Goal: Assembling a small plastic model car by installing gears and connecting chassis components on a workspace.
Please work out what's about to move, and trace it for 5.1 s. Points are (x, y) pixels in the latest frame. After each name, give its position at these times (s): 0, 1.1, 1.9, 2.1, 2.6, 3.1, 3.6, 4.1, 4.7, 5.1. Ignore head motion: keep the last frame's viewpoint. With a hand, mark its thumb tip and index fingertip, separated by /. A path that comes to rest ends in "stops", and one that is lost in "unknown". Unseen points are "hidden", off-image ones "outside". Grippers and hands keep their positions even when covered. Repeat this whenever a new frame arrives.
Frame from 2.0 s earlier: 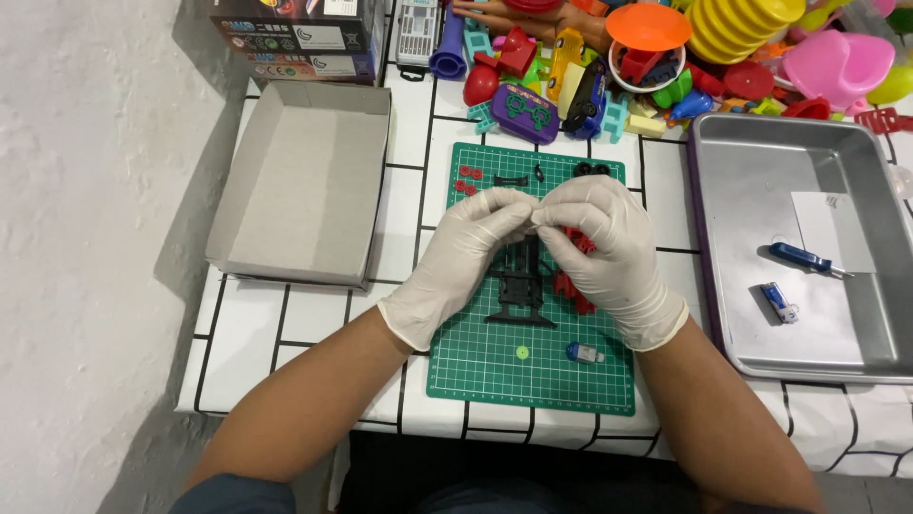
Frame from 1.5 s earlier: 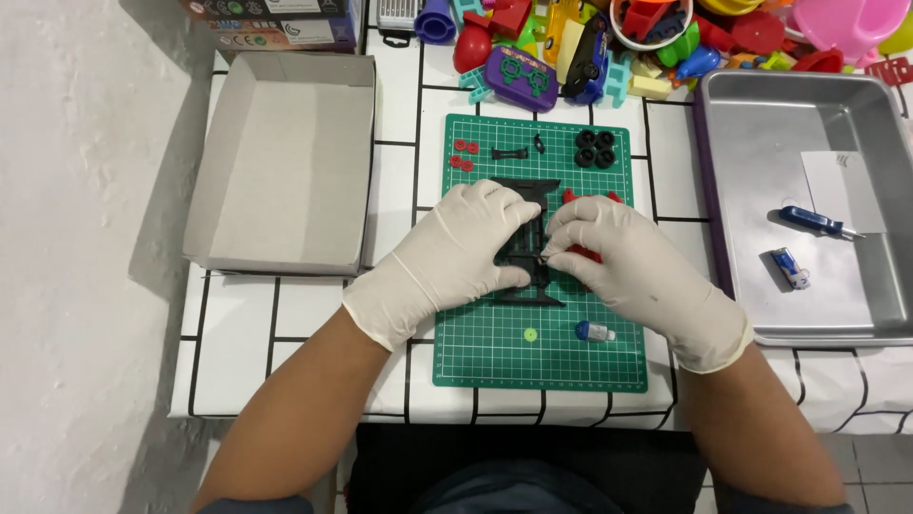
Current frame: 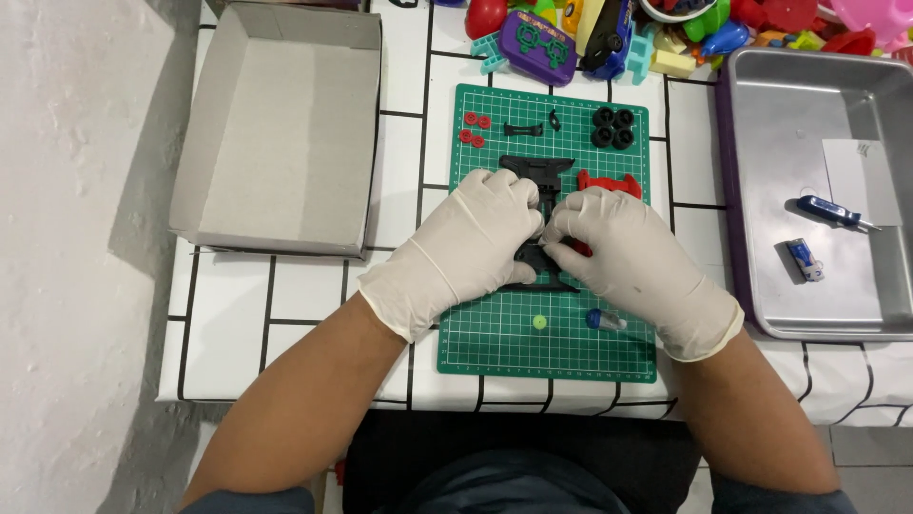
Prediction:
black plastic car chassis: (535, 224) (535, 224) (543, 217) (543, 196) (573, 163) (558, 169) stops
L-shaped metal contact strip: (542, 240) (539, 253) (540, 255) (543, 238) (573, 207) (553, 217) (547, 214) (548, 219) hidden hidden
left hand: (530, 280)/(522, 231) (527, 282)/(518, 233) (530, 267)/(521, 238) (536, 246)/(526, 219) (583, 210)/(557, 141) (545, 174)/(551, 157) (542, 176)/(545, 159) (542, 180)/(544, 166) (549, 189)/(545, 171) (547, 188)/(542, 175)
right hand: (554, 250)/(557, 254) (560, 234)/(552, 234) (581, 213)/(574, 199) (600, 185)/(597, 145) (608, 171)/(615, 158) (599, 178)/(598, 166) (575, 200)/(570, 188) (561, 214)/(562, 195) (560, 212)/(569, 199) (558, 211)/(574, 211)

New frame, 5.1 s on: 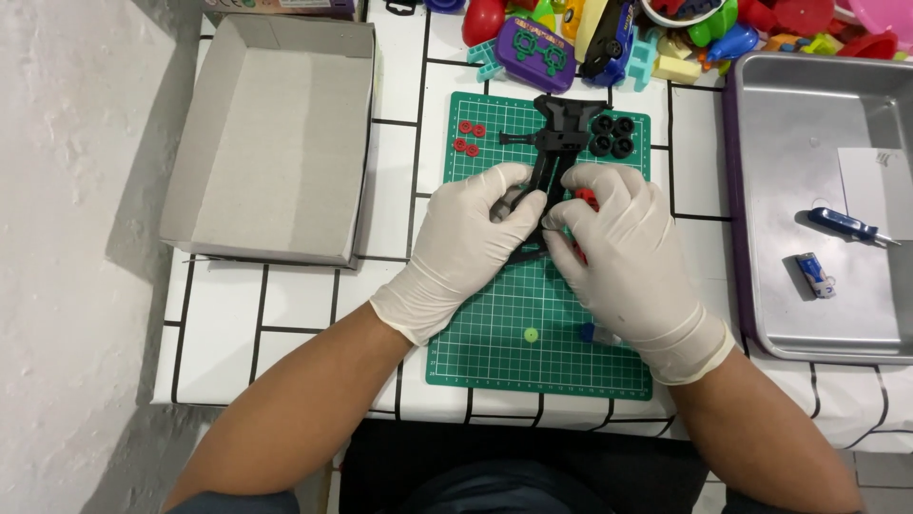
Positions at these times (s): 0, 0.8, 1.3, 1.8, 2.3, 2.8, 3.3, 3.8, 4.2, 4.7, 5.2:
black plastic car chassis: (549, 181) (550, 175) (538, 160) (505, 142) (499, 140) (502, 140) (502, 140) (501, 140) (526, 155) (539, 163) (550, 165)
L-shaped metal contact strip: hidden hidden hidden (549, 245) (533, 256) (540, 250) (537, 248) (534, 246) (553, 228) stops
left hand: (538, 198)/(534, 184) (543, 197)/(540, 182) (526, 180)/(519, 160) (491, 154)/(492, 138) (486, 152)/(484, 138) (487, 153)/(485, 136) (487, 151)/(485, 136) (486, 152)/(486, 139) (513, 169)/(511, 153) (526, 177)/(520, 162) (536, 185)/(532, 165)
right hand: (549, 221)/(565, 222) (551, 199)/(568, 211) (572, 197)/(573, 203) (559, 235)/(558, 241) (561, 257)/(565, 251) (544, 260)/(550, 246) (536, 262)/(545, 249) (537, 252)/(544, 248) (556, 239)/(561, 223) (561, 228)/(564, 219) (564, 213)/(563, 212)

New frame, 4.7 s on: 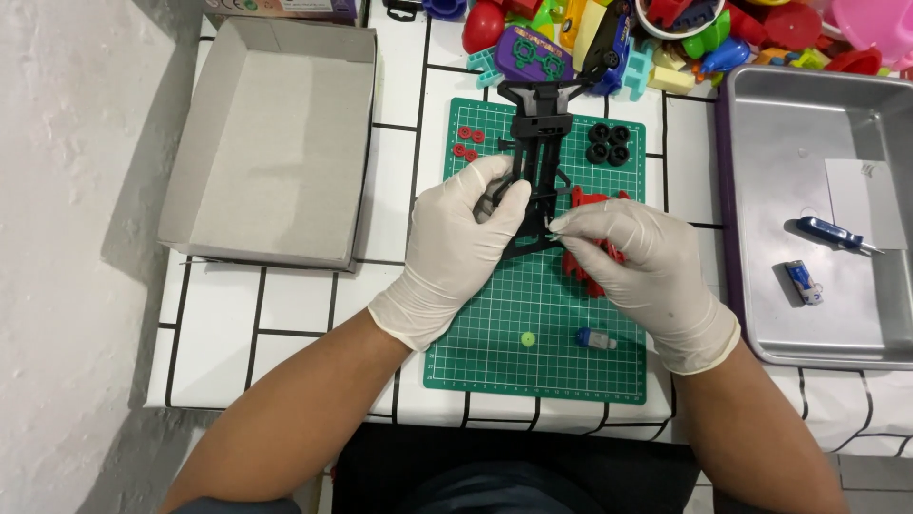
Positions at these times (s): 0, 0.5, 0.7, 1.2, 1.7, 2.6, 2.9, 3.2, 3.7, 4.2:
black plastic car chassis: (535, 171) (545, 174) (546, 175) (547, 173) (551, 177) (539, 190) (539, 196) (541, 194) (541, 176) (529, 166)
L-shaped metal contact strip: (552, 236) (549, 230) (550, 229) (551, 225) (546, 225) (539, 225) (536, 230) (534, 232) (534, 223) (523, 214)
left hand: (522, 185)/(516, 170) (532, 193)/(528, 173) (532, 195)/(528, 175) (536, 196)/(530, 171) (543, 197)/(534, 173) (535, 200)/(525, 195) (537, 200)/(525, 202) (536, 200)/(528, 199) (523, 188)/(527, 165) (510, 172)/(515, 157)
right hand: (556, 235)/(558, 227) (559, 221)/(558, 220) (560, 216)/(557, 216) (563, 210)/(560, 210) (563, 214)/(557, 215) (546, 226)/(543, 224) (542, 236)/(539, 232) (548, 238)/(544, 230) (536, 251)/(553, 179) (528, 260)/(543, 206)

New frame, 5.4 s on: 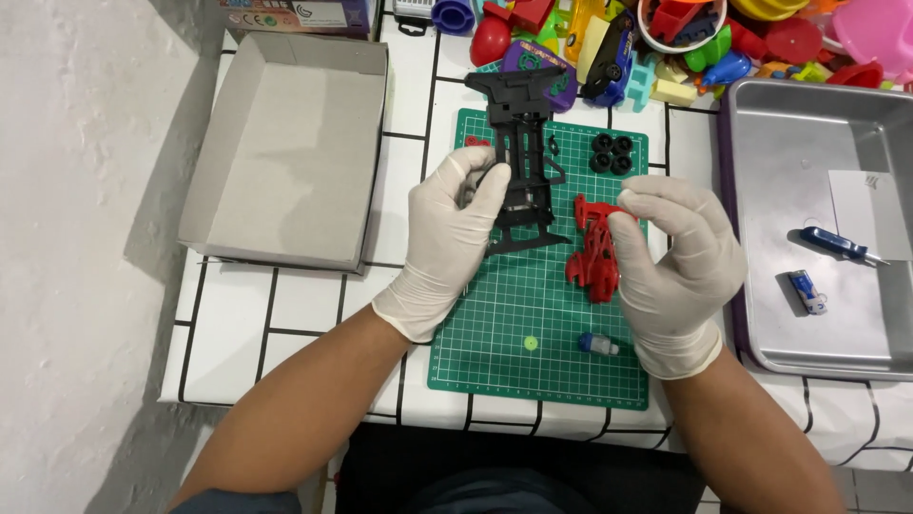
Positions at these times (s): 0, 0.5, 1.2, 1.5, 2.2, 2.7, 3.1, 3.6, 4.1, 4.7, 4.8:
black plastic car chassis: (519, 161) (471, 122) (476, 125) (478, 126) (482, 130) (546, 180) (541, 178) (541, 179) (551, 187) stops
L-shaped metal contact strip: (519, 207) (482, 169) (487, 172) (489, 172) (491, 176) hidden hidden hidden hidden hidden hidden
small metal contact clip: hidden hidden hidden hidden (526, 265) (565, 241) (585, 239) (572, 240) (547, 229) (543, 219) hidden
left hand: (504, 172)/(505, 160) (461, 135)/(457, 130) (466, 137)/(462, 130) (468, 139)/(464, 133) (470, 140)/(468, 136) (530, 191)/(529, 183) (525, 187)/(524, 178) (527, 186)/(525, 178) (539, 195)/(531, 184) stops
right hand: (617, 202)/(631, 202) (522, 248)/(525, 241) (517, 252)/(516, 253) (536, 260)/(535, 252) (532, 270)/(523, 266) (566, 237)/(570, 232) (585, 244)/(602, 242) (575, 241)/(606, 234) (553, 229)/(582, 218) (546, 215)/(550, 209) (545, 214)/(548, 207)

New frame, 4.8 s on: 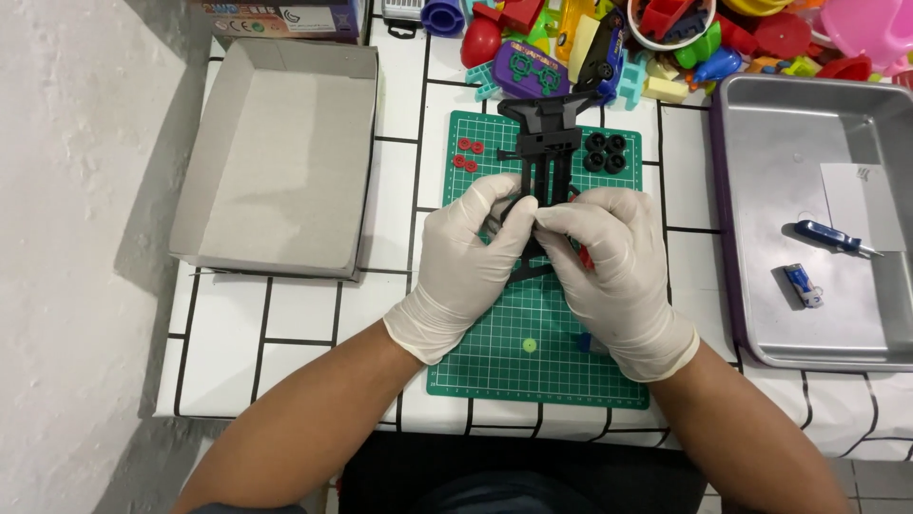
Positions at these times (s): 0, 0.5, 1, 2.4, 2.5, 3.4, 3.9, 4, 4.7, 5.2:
black plastic car chassis: (544, 187) (546, 189) (543, 188) (546, 201) (547, 201) (547, 185) (534, 184) (530, 188) (532, 234) (526, 236)
L-shaped metal contact strip: hidden hidden hidden hidden hidden (540, 227) (530, 225) (525, 231) (524, 272) (523, 266)
left hand: (528, 199)/(528, 185) (532, 203)/(530, 188) (529, 203)/(527, 189) (530, 204)/(529, 200) (532, 204)/(531, 202) (527, 196)/(529, 174) (517, 187)/(515, 177) (515, 192)/(513, 185) (520, 226)/(506, 226) (516, 228)/(490, 233)
right hand: (539, 217)/(542, 210) (543, 212)/(544, 209) (538, 213)/(537, 207) (534, 232)/(540, 193) (536, 234)/(540, 195) (570, 209)/(598, 131) (597, 179)/(593, 148) (619, 165)/(613, 139) (655, 158)/(663, 123) (603, 194)/(642, 100)

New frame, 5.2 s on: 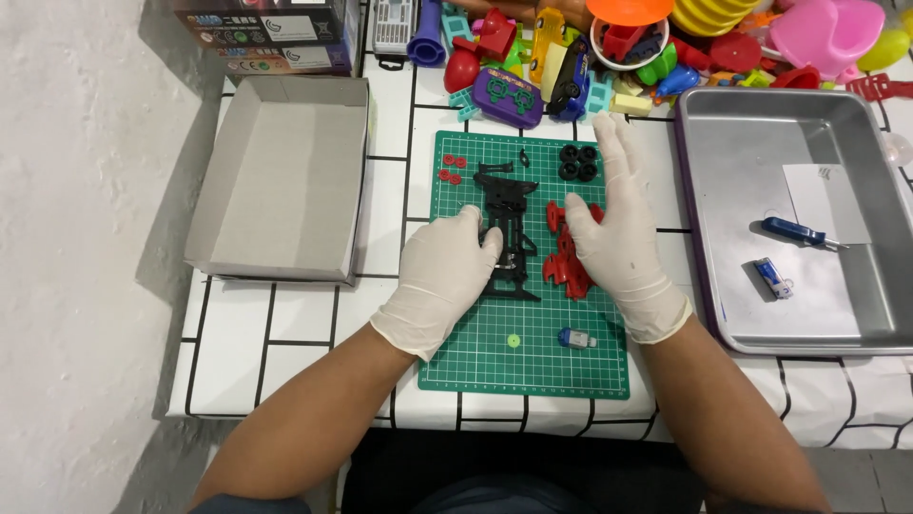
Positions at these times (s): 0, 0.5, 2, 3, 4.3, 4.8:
left hand: (496, 232)/(475, 239) (547, 208)/(531, 201) (606, 249)/(593, 246) (606, 245)/(593, 248) (568, 216)/(562, 205) (685, 420)/(678, 395)
right hand: (573, 197)/(598, 112) (550, 210)/(573, 123) (578, 213)/(574, 135) (593, 224)/(566, 160) (503, 224)/(569, 139) (561, 217)/(628, 131)

